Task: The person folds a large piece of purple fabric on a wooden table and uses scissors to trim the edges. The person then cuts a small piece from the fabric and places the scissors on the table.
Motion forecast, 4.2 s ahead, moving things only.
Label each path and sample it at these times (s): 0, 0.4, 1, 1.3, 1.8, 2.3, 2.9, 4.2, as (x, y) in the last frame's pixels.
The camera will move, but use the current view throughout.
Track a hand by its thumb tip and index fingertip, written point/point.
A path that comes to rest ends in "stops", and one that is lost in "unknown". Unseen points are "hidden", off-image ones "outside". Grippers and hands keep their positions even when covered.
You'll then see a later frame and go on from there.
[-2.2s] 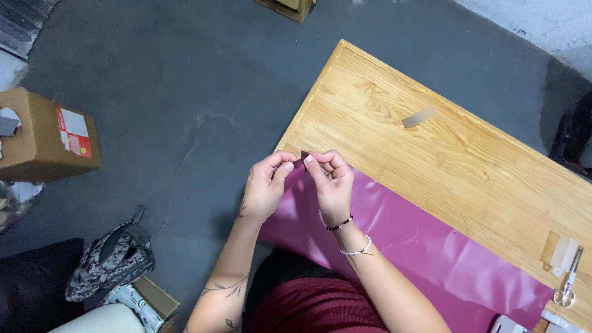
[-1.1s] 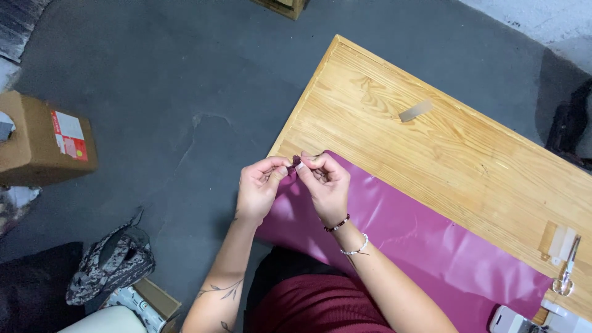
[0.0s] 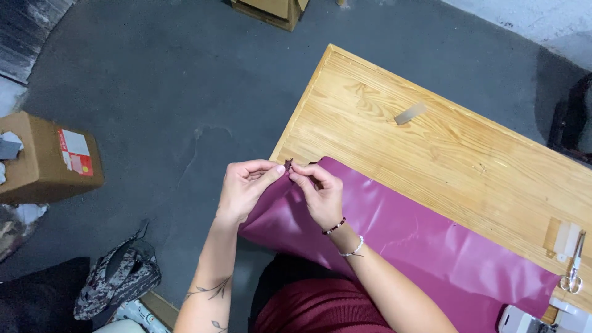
large purple fabric: (400, 248) (399, 246) (392, 241) (380, 243) (384, 247) (384, 254) (387, 250) (401, 251)
left hand: (284, 168)/(284, 167) (286, 165)/(286, 164) (223, 144)/(221, 138) (195, 131)/(201, 128) (187, 136)/(192, 132) (184, 143)/(188, 139) (191, 132)/(198, 131) (259, 158)/(258, 151)
right hand: (291, 174)/(293, 166) (289, 171)/(288, 169) (360, 182)/(358, 176) (394, 215)/(390, 210) (338, 187)/(342, 170) (273, 196)/(272, 195) (280, 195)/(278, 190) (319, 198)/(317, 194)

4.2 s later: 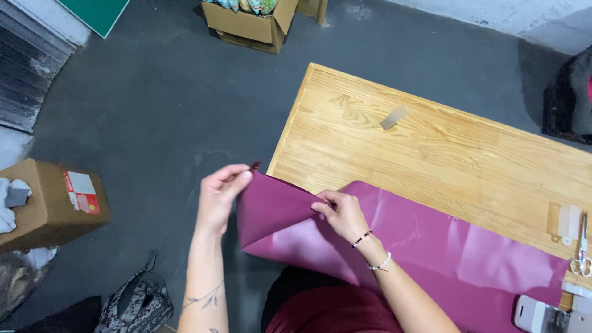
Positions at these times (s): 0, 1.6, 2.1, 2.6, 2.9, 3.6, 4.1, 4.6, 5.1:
large purple fabric: (398, 250) hidden hidden (441, 251) (519, 244) (484, 243) (467, 237) (434, 236) (428, 237)
silver metal scissors: (582, 248) (582, 248) (570, 243) (591, 232) outside (449, 253) (445, 278) (459, 274) (461, 275)
right hand: (314, 208)/(313, 204) (557, 241)/(562, 240) (568, 263)/(567, 259) (566, 247)/(580, 251) (570, 211)/(571, 226) (443, 289)/(457, 273) (437, 319)/(470, 306) (481, 322)/(475, 321) (489, 319)/(478, 324)

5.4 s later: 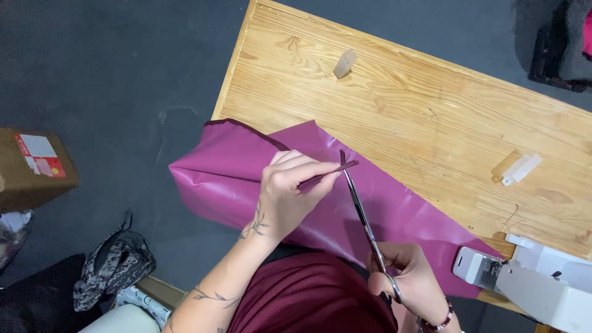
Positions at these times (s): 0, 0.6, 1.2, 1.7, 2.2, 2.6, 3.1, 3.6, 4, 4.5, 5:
silver metal scissors: (369, 235) (369, 233) (362, 229) (363, 237) (361, 236) (355, 235) (350, 233) (350, 230) (346, 225) (340, 227) (345, 224)
left hand: (337, 171)/(338, 170) (345, 189)/(338, 168) (334, 184)/(339, 186) (334, 191)/(339, 190) (335, 193)/(340, 194) (334, 195)/(337, 194) (334, 206)/(333, 205) (335, 198)/(336, 199) (334, 202)/(331, 204) (331, 204)/(329, 199) (333, 197)/(330, 198)
right hand: (372, 279)/(385, 280) (354, 267)/(384, 274) (345, 262)/(388, 269) (348, 270)/(380, 269) (348, 267)/(382, 268) (339, 262)/(370, 272) (333, 259)/(352, 266) (331, 255)/(356, 266) (328, 252)/(358, 259) (325, 256)/(350, 263) (333, 255)/(342, 260)

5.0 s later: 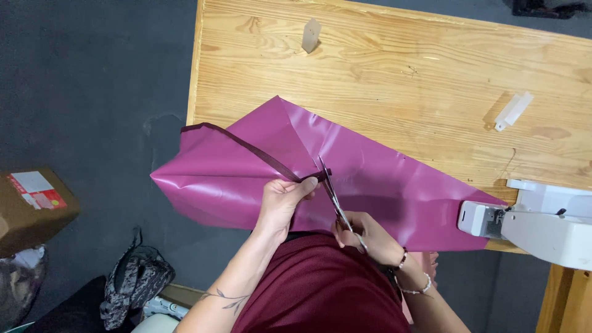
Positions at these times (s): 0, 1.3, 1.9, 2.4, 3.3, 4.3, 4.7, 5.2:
large purple fabric: (314, 179) (317, 181) (317, 181) (320, 184) (319, 197) (317, 192) stops
silver metal scissors: (336, 203) (344, 213) (345, 217) (341, 216) (348, 156) (291, 137) (290, 143) (291, 131)
left hand: (318, 179)/(316, 180) (311, 173)/(314, 169) (312, 173)/(314, 169) (312, 182)/(303, 195) (274, 160)/(281, 158) (276, 161)/(284, 158) (279, 161)/(286, 156) (284, 166)/(288, 161)
right hand: (330, 236)/(339, 239) (339, 256)/(368, 246) (335, 253)/(367, 248) (332, 253)/(366, 249) (304, 190)/(312, 191) (286, 162)/(293, 158) (287, 170)/(296, 162) (293, 163)/(300, 161)

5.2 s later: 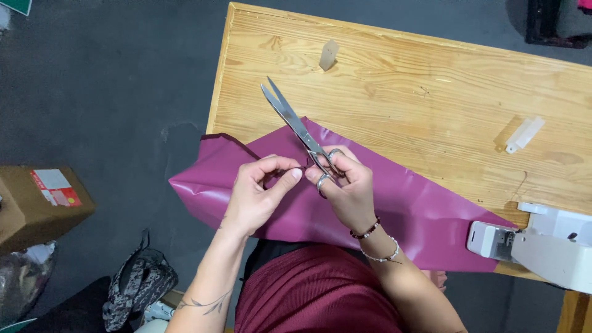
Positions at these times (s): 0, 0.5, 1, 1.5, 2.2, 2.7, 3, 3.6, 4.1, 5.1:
silver metal scissors: (307, 141) (415, 111) (414, 139) (337, 186) (317, 179) (317, 180) (318, 181) (312, 180) (321, 178) (319, 184)
left hand: (300, 172)/(304, 167) (289, 159)/(293, 154) (282, 153)/(285, 148) (285, 154)/(289, 150) (295, 167)/(299, 163) (292, 166)/(296, 165) (293, 167)/(296, 167) (293, 169)/(297, 167) (293, 169)/(297, 166) (302, 182)/(307, 175)
right hand: (307, 170)/(314, 169) (388, 129)/(387, 132) (403, 153)/(410, 153) (337, 225)/(350, 198) (315, 221)/(341, 194) (317, 216)/(343, 199) (316, 215)/(344, 202) (310, 208)/(338, 199) (319, 219)/(349, 193) (321, 229)/(345, 192)

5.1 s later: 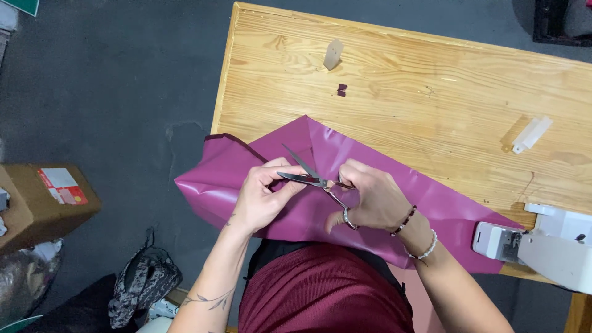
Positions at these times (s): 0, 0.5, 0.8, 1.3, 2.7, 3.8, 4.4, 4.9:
large purple fabric: (335, 195) (336, 195) (336, 194) (337, 193) (352, 194) (343, 198) (353, 208) (349, 206)
silver metal scissors: (323, 184) (334, 185) (333, 182) (350, 171) (419, 134) stops
left hand: (307, 181)/(311, 174) (303, 175)/(309, 172) (301, 174)/(307, 171) (302, 170)/(307, 167) (304, 176)/(309, 172) (247, 130)/(248, 126) (222, 148)/(223, 144) (214, 139)/(205, 133)
right hand: (325, 229)/(350, 192) (327, 218)/(356, 198) (323, 215)/(352, 202) (329, 210)/(356, 193) (410, 156)/(418, 151) (377, 150)/(376, 144) (288, 153)/(287, 152) (285, 161)/(285, 163)

